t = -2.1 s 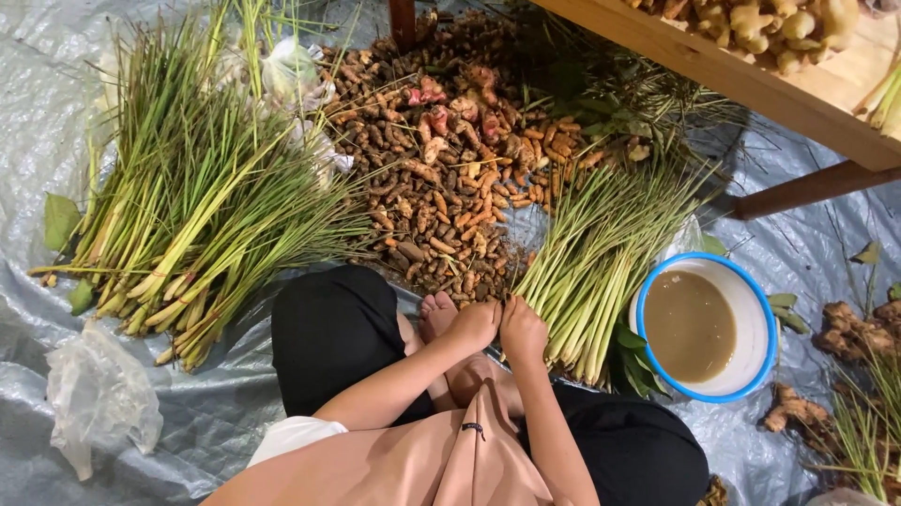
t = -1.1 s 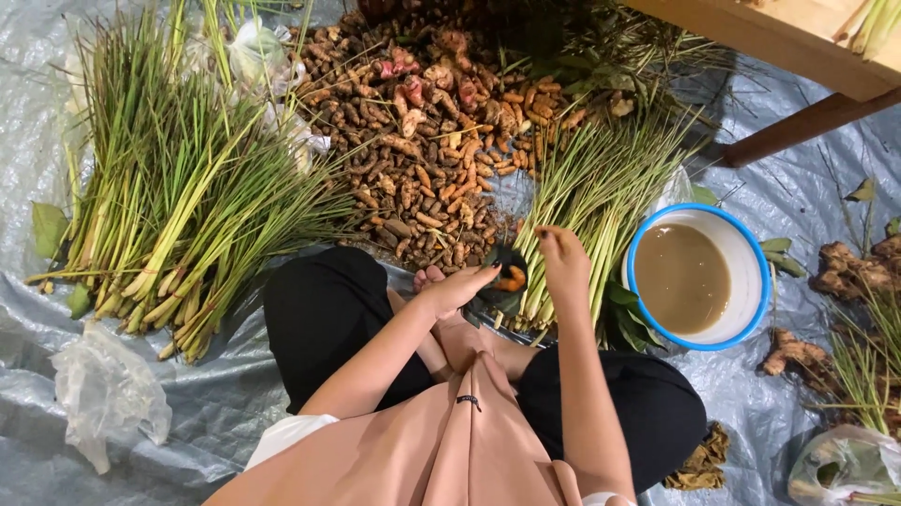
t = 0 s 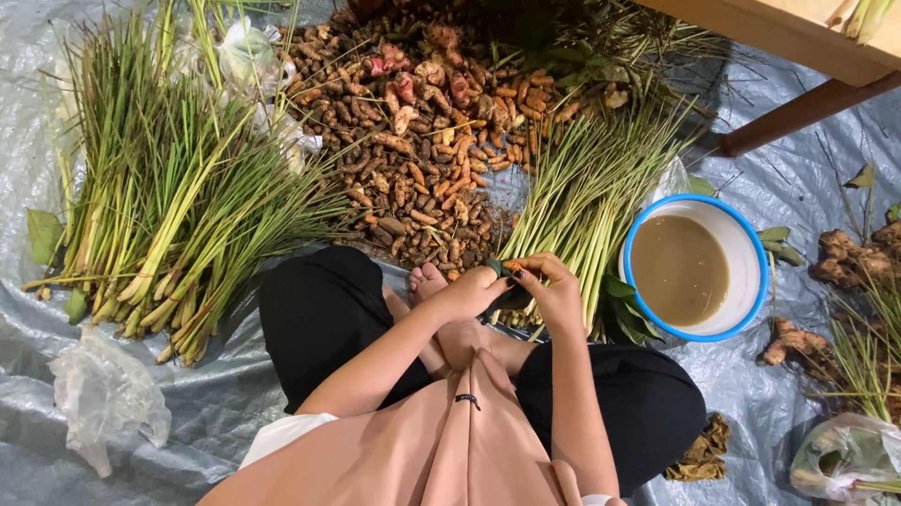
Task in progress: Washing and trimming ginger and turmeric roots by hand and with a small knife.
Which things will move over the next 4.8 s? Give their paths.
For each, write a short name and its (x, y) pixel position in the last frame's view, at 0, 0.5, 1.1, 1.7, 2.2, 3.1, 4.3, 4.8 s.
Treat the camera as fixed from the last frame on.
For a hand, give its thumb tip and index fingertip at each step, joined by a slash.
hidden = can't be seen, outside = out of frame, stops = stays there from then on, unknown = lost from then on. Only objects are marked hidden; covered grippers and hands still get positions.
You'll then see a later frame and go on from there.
dark green scouring pad: (505, 285) (502, 296) (492, 263) (498, 279) (498, 277) (499, 280) (516, 284) (542, 264)
orange turmeric root: (515, 266) (517, 276) (516, 273) (526, 278) (531, 275) (519, 276) (493, 260) (494, 268)
left hand: (510, 284)/(491, 300) (503, 282)/(497, 287) (507, 274)/(509, 269) (512, 291)/(505, 300) (517, 287)/(511, 288) (491, 265)/(496, 270) (501, 274)/(506, 264) (500, 282)/(493, 269)
right hand: (514, 273)/(515, 263) (518, 275)/(509, 269) (530, 279)/(536, 269) (530, 285)/(533, 272) (538, 278)/(541, 273) (529, 282)/(532, 278) (553, 248)/(511, 239) (571, 253)/(575, 250)

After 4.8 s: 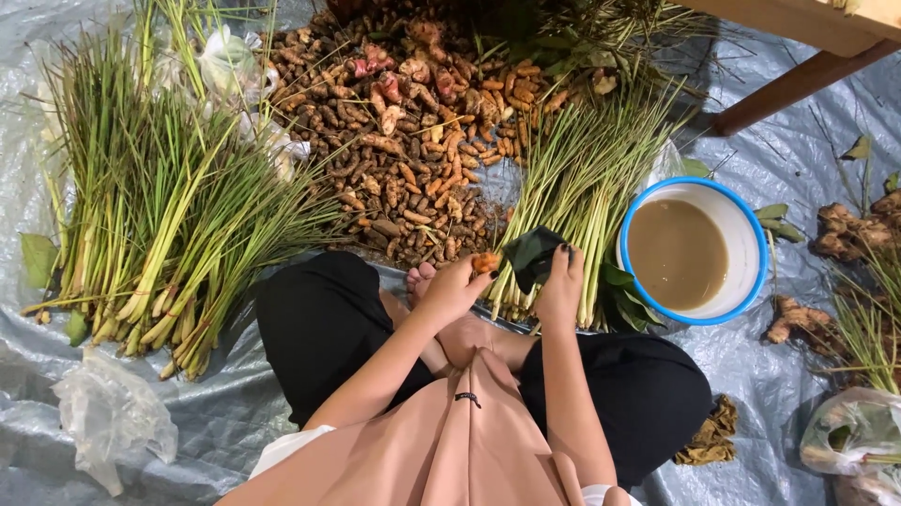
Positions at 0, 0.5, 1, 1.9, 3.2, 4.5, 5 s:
dark green scouring pad: (534, 256) (501, 266) (507, 279) (507, 269) (505, 265) (505, 277) (527, 267)
orange turmeric root: (486, 263) (480, 270) (484, 266) (486, 262) (492, 245) (490, 261) (498, 271)
left hand: (493, 277)/(485, 264) (492, 285)/(480, 276) (482, 277)/(485, 264) (483, 269)/(480, 287) (485, 270)/(478, 266) (492, 270)/(499, 252) (498, 278)/(494, 256)
right hand: (562, 243)/(567, 240) (498, 270)/(510, 228) (508, 270)/(503, 251) (507, 269)/(505, 243) (519, 261)/(511, 252) (507, 285)/(496, 272) (528, 262)/(524, 254)

